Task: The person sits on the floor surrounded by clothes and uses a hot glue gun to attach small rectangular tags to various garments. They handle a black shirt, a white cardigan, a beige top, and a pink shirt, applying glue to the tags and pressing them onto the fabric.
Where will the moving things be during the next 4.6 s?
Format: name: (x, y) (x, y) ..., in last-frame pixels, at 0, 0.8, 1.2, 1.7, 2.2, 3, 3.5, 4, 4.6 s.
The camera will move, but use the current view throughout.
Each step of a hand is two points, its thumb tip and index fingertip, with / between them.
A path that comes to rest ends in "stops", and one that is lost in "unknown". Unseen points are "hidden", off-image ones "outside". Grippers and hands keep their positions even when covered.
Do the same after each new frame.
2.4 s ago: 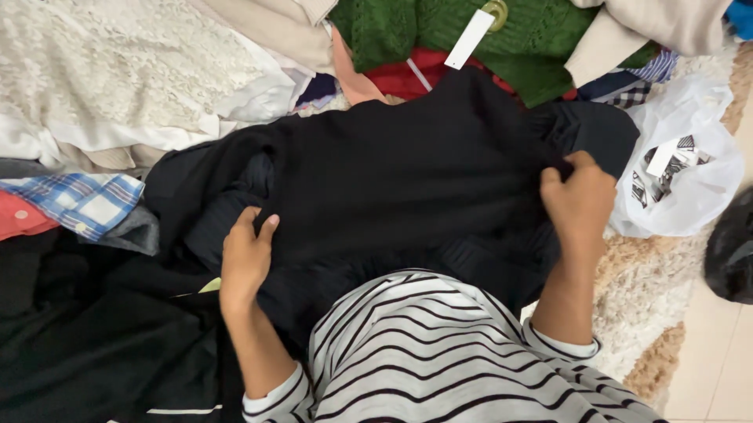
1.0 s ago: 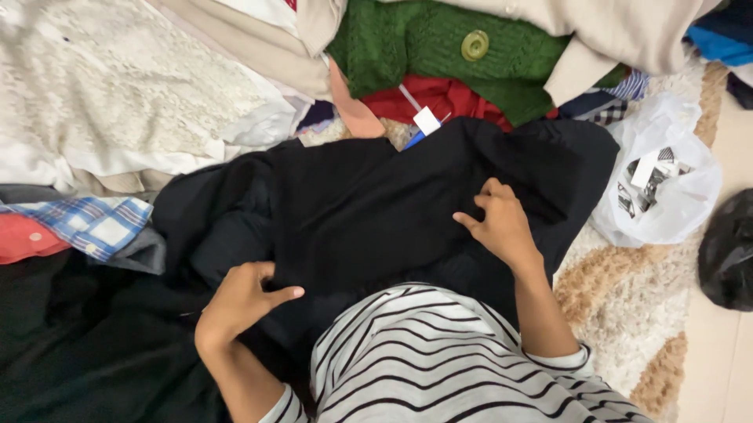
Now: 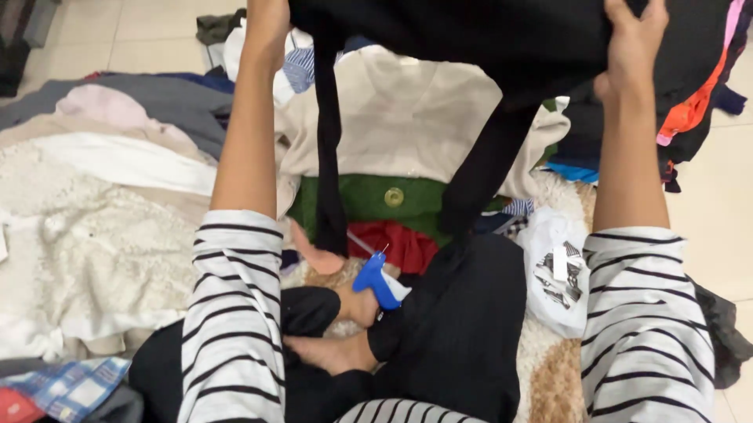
black long-sleeved shirt: (453, 29) (411, 131) (365, 157) stops
white lace cardigan: (94, 247) (94, 247) (94, 247) (94, 247) (106, 244) (100, 263) (109, 297) (180, 334) (238, 299)
left hand: outside (321, 194)/(306, 178) (200, 277)/(186, 267) (140, 294)/(137, 299) (156, 294)/(153, 294) (98, 368)/(106, 378) (85, 378)/(115, 345) (110, 396)/(91, 393) (146, 353)/(158, 348)
right hand: outside (487, 199)/(510, 179) (375, 220)/(370, 208) (222, 256)/(223, 229) (237, 242)/(242, 240) (214, 251)/(218, 228) (188, 244)/(190, 278) (238, 235)/(229, 241) (329, 206)/(319, 210)

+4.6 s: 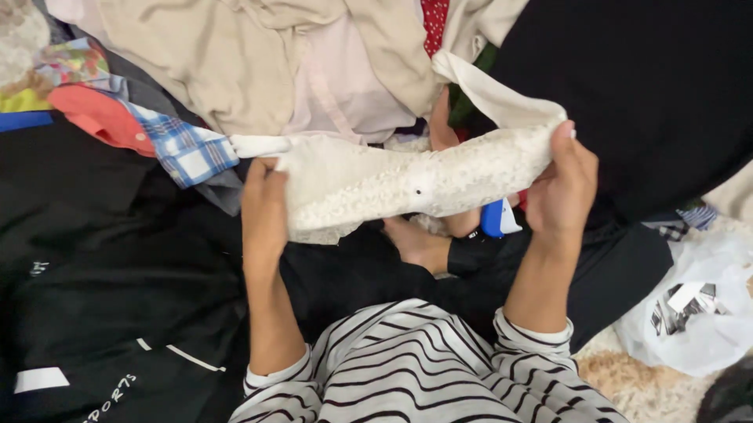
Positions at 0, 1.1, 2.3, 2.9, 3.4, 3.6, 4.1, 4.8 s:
white lace cardigan: (412, 182) (434, 249) (362, 221) (366, 214) stops
blue tagging gun: (494, 217) (494, 217) (494, 217) (494, 217) (494, 217) (494, 217) (494, 217) (499, 193)
black-and-white striped tag: (685, 295) (685, 295) (685, 295) (685, 295) (688, 287) (666, 290) (684, 286) (448, 185)
left hand: (279, 176)/(287, 174) (249, 228)/(231, 201) (255, 245)/(260, 243) (378, 159)/(384, 153) (568, 233)/(578, 236) (595, 251)/(607, 257) (588, 250)/(600, 250) (479, 184)/(483, 181)
right hand: (567, 124)/(535, 117) (627, 247)/(618, 216) (448, 276)/(440, 268) (529, 227)/(533, 215) (699, 298)/(706, 297) (672, 294)/(702, 302) (694, 292)/(725, 303) (492, 219)/(521, 186)

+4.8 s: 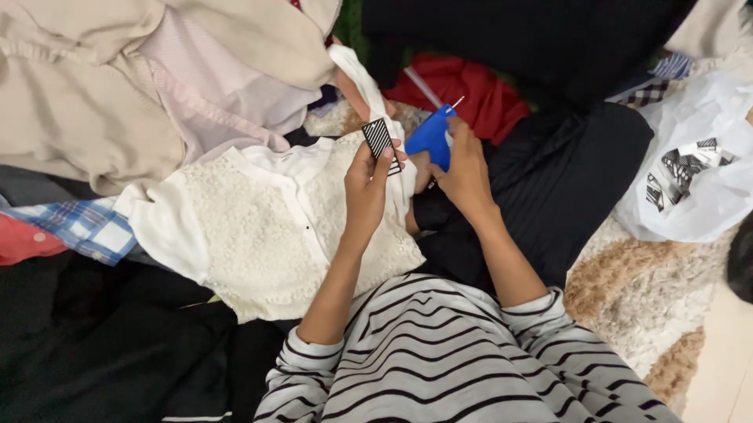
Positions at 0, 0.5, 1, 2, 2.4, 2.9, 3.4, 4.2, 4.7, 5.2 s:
blue tagging gun: (432, 136) (446, 177) (433, 174) (415, 192) (374, 194) (343, 198) (340, 200) (333, 203) (339, 206) (338, 208)
black-and-white striped tag: (381, 145) (380, 143) (402, 162) (388, 178) (348, 187) (320, 197) stops
left hand: (388, 147)/(395, 139) (380, 148)/(386, 136) (397, 163)/(401, 151) (285, 147)/(282, 143) (277, 169)/(276, 139) (269, 173)/(277, 149) (269, 174)/(278, 150) (272, 177)/(279, 156) (280, 177)/(283, 170) (283, 183)/(285, 178)
right hand: (433, 168)/(448, 122) (425, 181)/(412, 186) (401, 182)/(400, 163) (388, 201)/(396, 162) (349, 207)/(352, 171) (320, 210)/(319, 181) (318, 215)/(317, 186) (311, 215)/(310, 188) (318, 215)/(319, 186) (319, 216)/(320, 185)

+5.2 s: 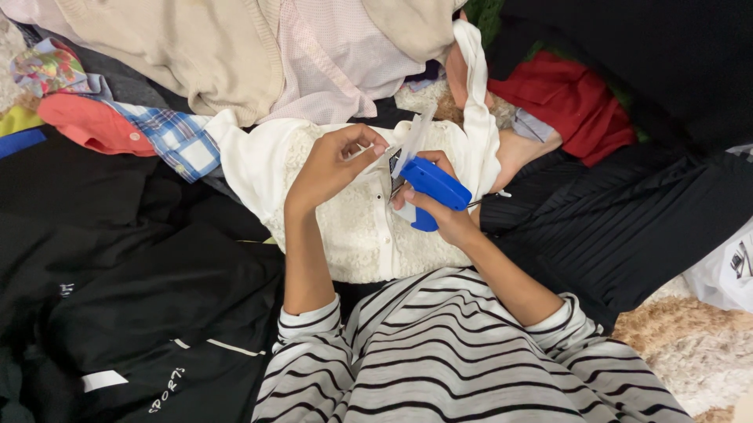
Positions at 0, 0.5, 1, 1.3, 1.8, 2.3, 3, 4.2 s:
white lace cardigan: (367, 206) (366, 211) (367, 212) (367, 216) (368, 212) (374, 209) (381, 204) (365, 173)
blue tagging gun: (433, 189) (436, 189) (438, 186) (439, 186) (440, 184) (483, 170) (539, 139) (539, 139)
black-and-white striped tag: (395, 176) (395, 187) (395, 187) (395, 187) (395, 186) (373, 171) (386, 169) (392, 124)
left hand: (384, 150)/(385, 146) (398, 164)/(400, 153) (399, 165)/(400, 152) (397, 171)/(394, 158) (400, 169)/(400, 149) (341, 141)/(349, 121) (372, 147)/(376, 112) (239, 152)/(204, 137)
right hand: (405, 192)/(413, 162) (409, 186)/(392, 195) (409, 195)/(410, 197) (409, 191)/(408, 203) (405, 185)/(401, 206) (454, 180)/(463, 165) (462, 158)/(469, 125) (467, 129)/(478, 105)

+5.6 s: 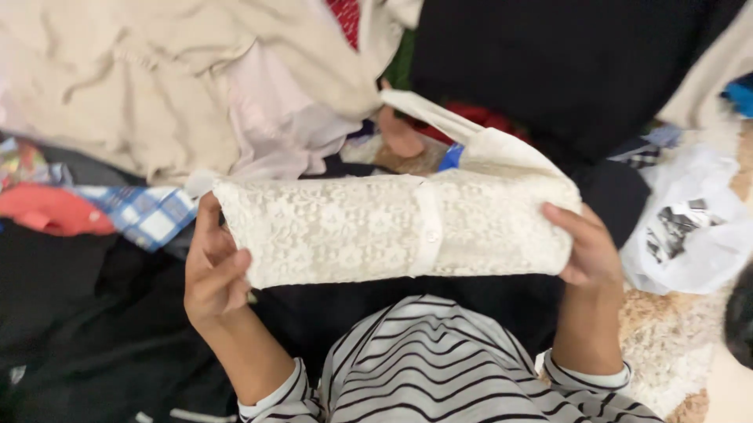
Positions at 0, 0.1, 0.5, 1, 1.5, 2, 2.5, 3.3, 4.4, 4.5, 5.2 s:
white lace cardigan: (406, 226) (433, 216) (574, 203) outside outside outside (530, 67) stops
beige knit top: (129, 82) (129, 82) (129, 82) (129, 82) (129, 82) (129, 82) (129, 82) (129, 82) outside outside (295, 226)
left hand: (246, 253)/(229, 195) (276, 242)/(247, 161) (419, 174)/(384, 58) outside outside outside (407, 68)/(407, 41) (228, 139)/(183, 131) (153, 140)/(144, 124) (140, 153)/(145, 140) (284, 270)/(272, 292)
right hand: (545, 211)/(530, 186) (594, 213)/(573, 195) outside outside (651, 34)/(680, 20) outside (625, 90)/(674, 60) (312, 103)/(294, 86) (270, 47)/(251, 31) (290, 61)/(279, 59) (411, 287)/(405, 288)

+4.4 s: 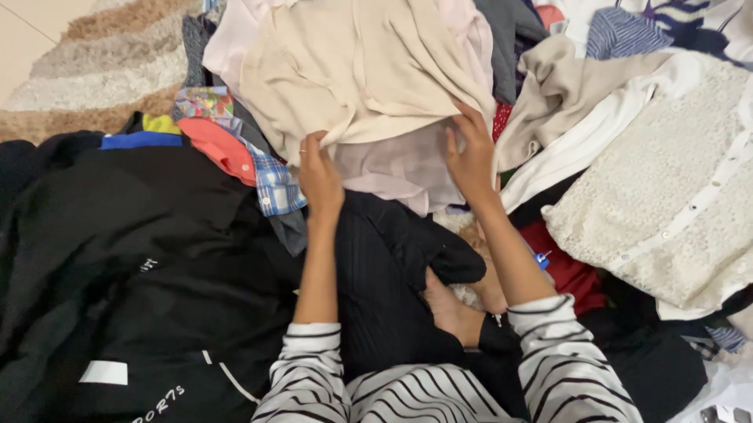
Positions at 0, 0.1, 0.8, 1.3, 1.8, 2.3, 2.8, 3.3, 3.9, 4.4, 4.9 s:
beige knit top: (365, 76) (368, 88) (398, 281) (404, 289) (414, 290) (440, 308) (470, 323) (472, 330) (456, 299) (430, 305) (429, 305)
black-and-white striped tag: hidden hidden hidden hidden hidden hidden outside outside (556, 302) (473, 287) (464, 286)
left hand: (322, 151)/(326, 138) (316, 159)/(326, 151) (365, 306)/(340, 319) (396, 219)/(391, 211) (396, 206)/(393, 210) (454, 239)/(451, 235) (498, 269)/(501, 262) (503, 269)/(503, 258) (499, 268)/(510, 248) (458, 271)/(472, 244) (448, 266)/(470, 244)
right hand: (450, 130)/(447, 115) (459, 147)/(456, 143) (458, 378)/(449, 376) (449, 372)/(448, 364) (526, 308)/(548, 280) (716, 369)/(714, 367) (725, 408)/(724, 417) outside (554, 297)/(576, 289) (490, 268)/(484, 264) (480, 269)/(471, 265)

